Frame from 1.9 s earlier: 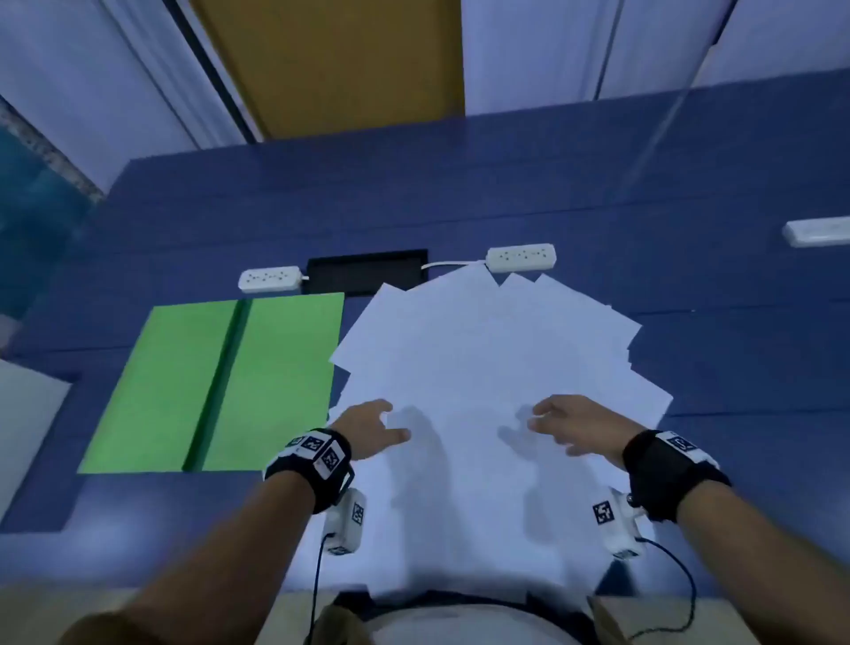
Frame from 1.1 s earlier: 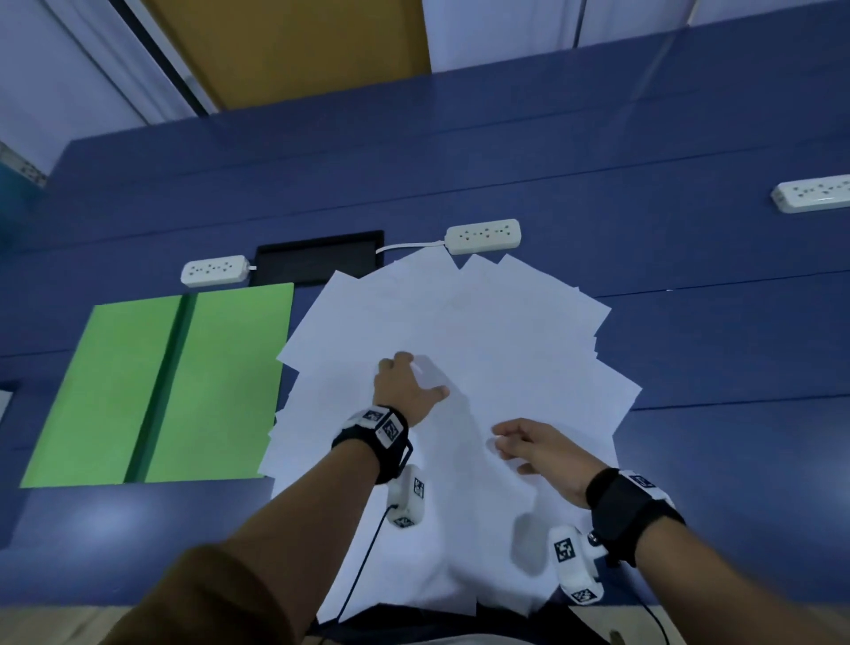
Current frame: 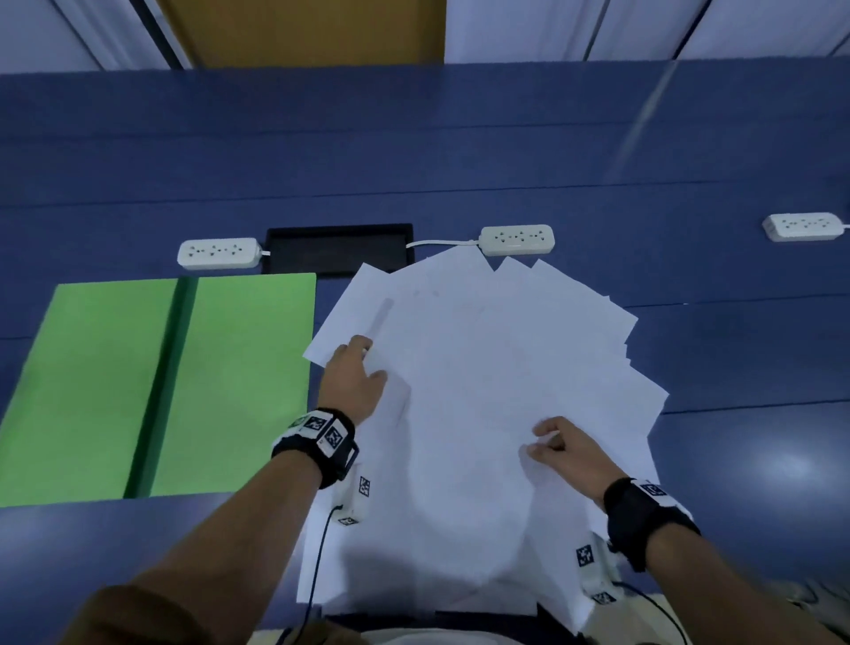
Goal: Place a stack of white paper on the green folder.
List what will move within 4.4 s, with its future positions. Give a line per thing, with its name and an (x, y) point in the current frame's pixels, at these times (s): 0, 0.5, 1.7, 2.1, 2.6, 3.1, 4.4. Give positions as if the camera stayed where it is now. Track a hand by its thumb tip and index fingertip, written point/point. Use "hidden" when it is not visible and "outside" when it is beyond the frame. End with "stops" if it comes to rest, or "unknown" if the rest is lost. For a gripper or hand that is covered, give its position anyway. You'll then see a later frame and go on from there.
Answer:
stack of white paper: hidden (409, 434) (423, 427) (419, 419) (419, 413) (407, 400) (438, 385)
left hand: (379, 373)/(367, 349) (347, 429)/(337, 430) (397, 403)/(391, 401) (389, 412)/(383, 402) (388, 412)/(385, 403) (383, 386)/(367, 424) (397, 400)/(409, 376)
right hand: (527, 448)/(535, 439) (449, 450)/(470, 392) (478, 406)/(504, 413) (504, 343)/(511, 317) (537, 299)/(534, 301) (501, 308)/(511, 316) (476, 378)/(500, 352)

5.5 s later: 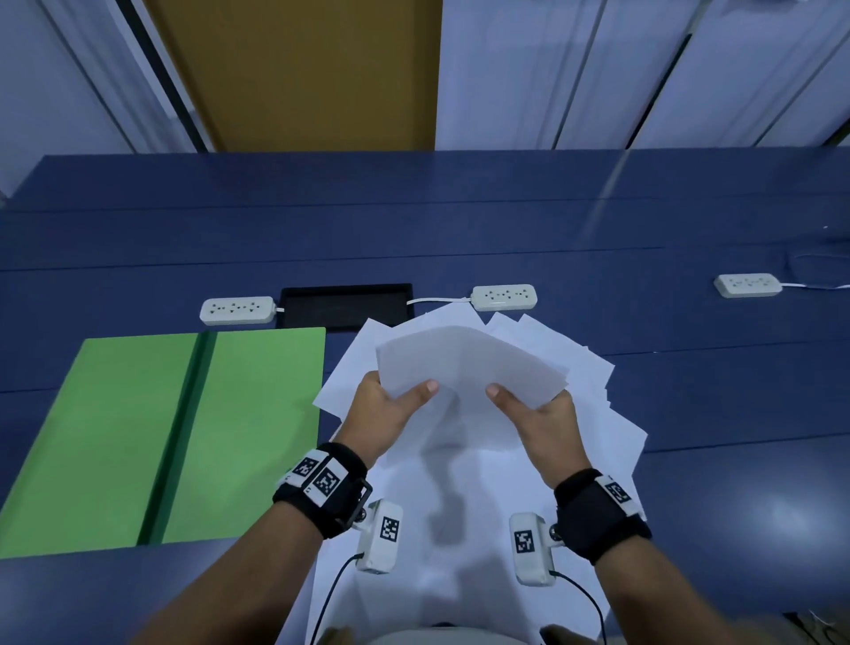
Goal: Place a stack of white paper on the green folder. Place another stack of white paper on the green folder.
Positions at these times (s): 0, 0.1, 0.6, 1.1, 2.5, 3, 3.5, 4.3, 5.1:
stack of white paper: (465, 386) (473, 385) (472, 393) (471, 383) (282, 405) (83, 525) (98, 553) (132, 538) (111, 524)
left hand: (435, 381)/(430, 372) (441, 379)/(441, 367) (438, 390)/(436, 378) (443, 386)/(435, 371) (205, 438)/(208, 424) outside/(3, 533) (13, 569)/(18, 560) (82, 537)/(31, 516) (381, 480)/(366, 446)
right hand: (495, 388)/(500, 372) (507, 380)/(509, 367) (526, 393)/(525, 380) (528, 392)/(521, 377) (329, 424)/(315, 426) (126, 528)/(136, 519) (180, 513)/(162, 518) (211, 502)/(194, 494) (434, 479)/(430, 462)

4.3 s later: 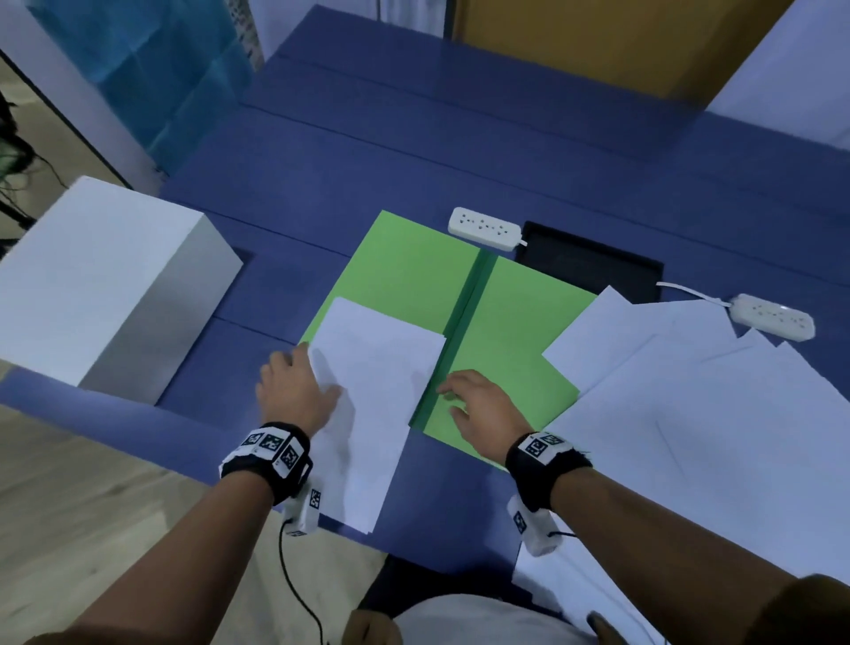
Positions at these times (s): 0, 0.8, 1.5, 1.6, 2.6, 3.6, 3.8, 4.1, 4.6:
left hand: (339, 390)/(302, 354) (626, 462)/(605, 419) (727, 465)/(670, 410) (722, 463)/(673, 407) (751, 446)/(673, 404) (771, 443)/(697, 403) (762, 437)/(720, 392) (682, 382)/(658, 343) (657, 385)/(655, 358)
right hand: (456, 409)/(440, 395) (686, 486)/(685, 467) (785, 510)/(801, 481) (782, 510)/(799, 479) (776, 508)/(798, 478) (781, 508)/(802, 477) (786, 506)/(803, 480) (775, 433)/(798, 418) (755, 445)/(780, 427)

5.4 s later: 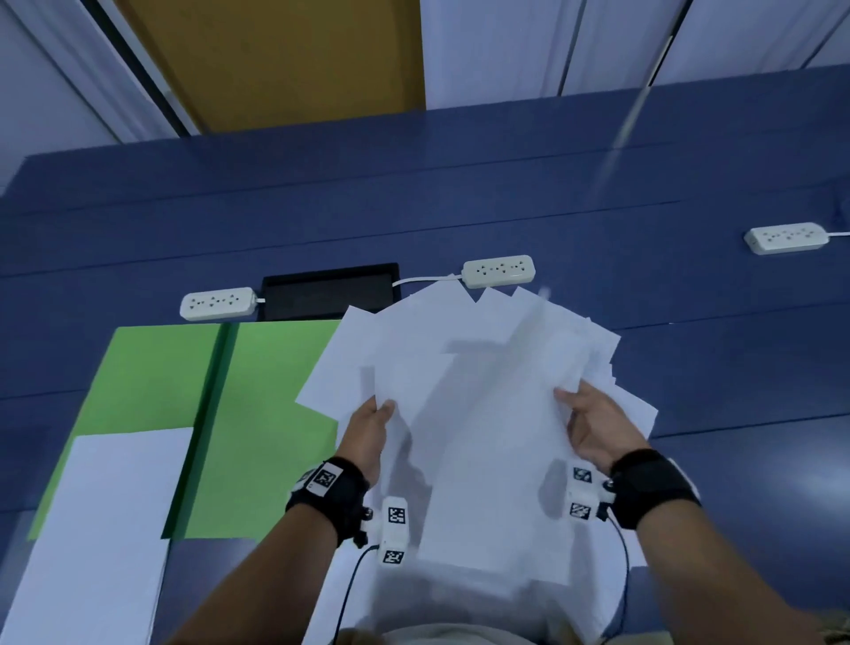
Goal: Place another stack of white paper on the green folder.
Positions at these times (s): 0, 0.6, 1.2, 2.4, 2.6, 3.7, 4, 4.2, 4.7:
stack of white paper: (485, 432) (441, 474) (430, 487) (435, 492) (436, 470) (454, 448) (449, 450) (457, 422) (463, 370)
left hand: (393, 404)/(400, 394) (401, 467)/(399, 450) (388, 486)/(396, 463) (391, 472)/(389, 467) (391, 453)/(392, 442) (381, 400)/(405, 407) (413, 439)/(417, 424) (417, 423)/(429, 405) (419, 357)/(424, 345)
right hand: (553, 394)/(542, 380) (477, 415)/(490, 429) (448, 395)/(448, 370) (465, 377)/(476, 382) (510, 344)/(521, 355) (502, 397)/(530, 419) (493, 410)/(518, 428) (488, 405)/(507, 391) (503, 343)/(496, 336)

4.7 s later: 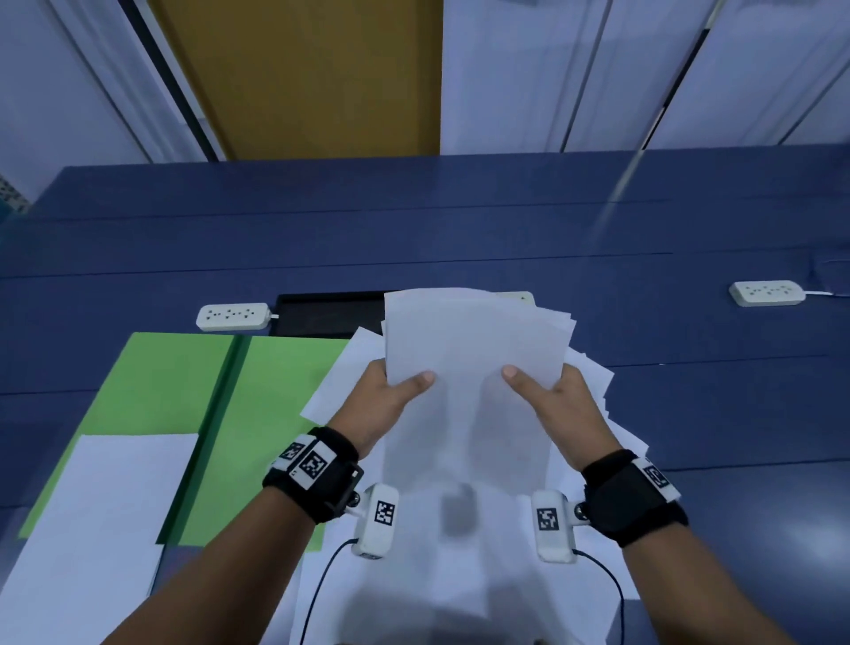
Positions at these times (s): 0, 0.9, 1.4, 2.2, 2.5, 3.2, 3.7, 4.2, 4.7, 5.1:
stack of white paper: (470, 388) (475, 391) (468, 388) (476, 393) (470, 393) (331, 423) (150, 509) (107, 552) (103, 544) (109, 544)
left hand: (431, 374)/(435, 364) (430, 387)/(431, 368) (420, 391)/(421, 375) (433, 397)/(433, 385) (428, 404)/(422, 396) (266, 422)/(258, 397) (79, 500)/(78, 477) (32, 536)/(43, 505) (19, 533)/(28, 500) (80, 493)/(71, 467)
right hand: (509, 365)/(503, 359) (533, 388)/(531, 365) (520, 396)/(511, 377) (515, 392)/(516, 381) (498, 406)/(501, 399) (390, 423)/(372, 396) (204, 500)/(198, 461) (126, 563)/(142, 537) (119, 561)/(141, 530) (149, 542)/(164, 518)

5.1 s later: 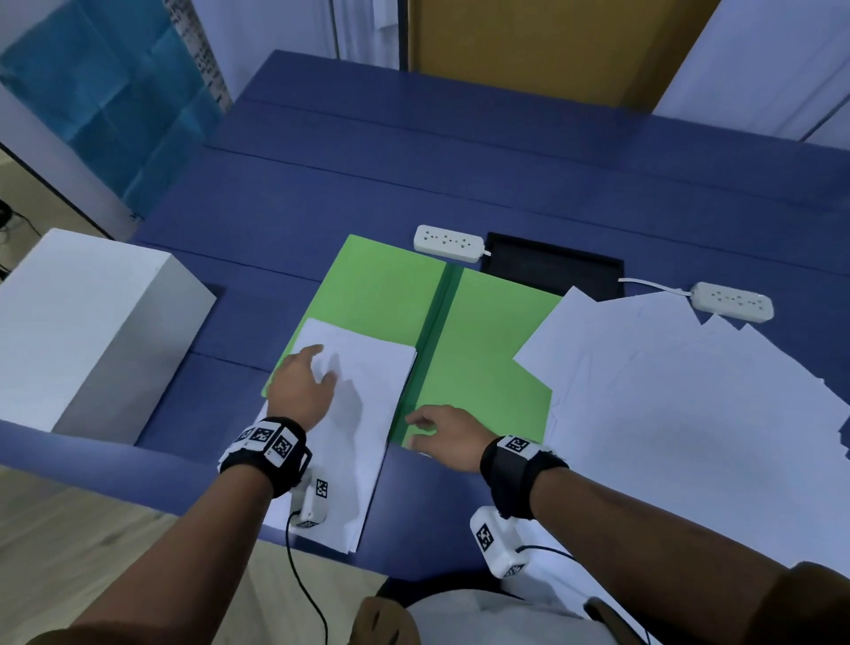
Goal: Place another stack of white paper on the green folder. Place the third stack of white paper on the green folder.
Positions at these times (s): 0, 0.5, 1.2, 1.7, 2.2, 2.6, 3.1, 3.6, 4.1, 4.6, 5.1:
stack of white paper: hidden hidden (678, 465) (721, 493) (704, 493) (711, 492) (763, 470) (760, 454) (694, 477) (708, 462) (726, 461)
left hand: (331, 374)/(319, 348) (509, 403)/(502, 378) (635, 463)/(598, 407) (657, 468)/(669, 471) (636, 468)/(643, 459) (672, 470)/(641, 453) (646, 470)/(642, 454) (617, 441)/(598, 433) (652, 453)/(623, 454) (690, 458)/(676, 440) (691, 400)/(649, 398)
right hand: (411, 439)/(409, 420) (539, 431)/(535, 414) (727, 482)/(728, 472) (786, 487)/(811, 471) (786, 486)/(826, 501) (783, 498)/(766, 478) outside outside (766, 448)/(746, 467) (761, 469)/(755, 463) (802, 452)/(810, 448)

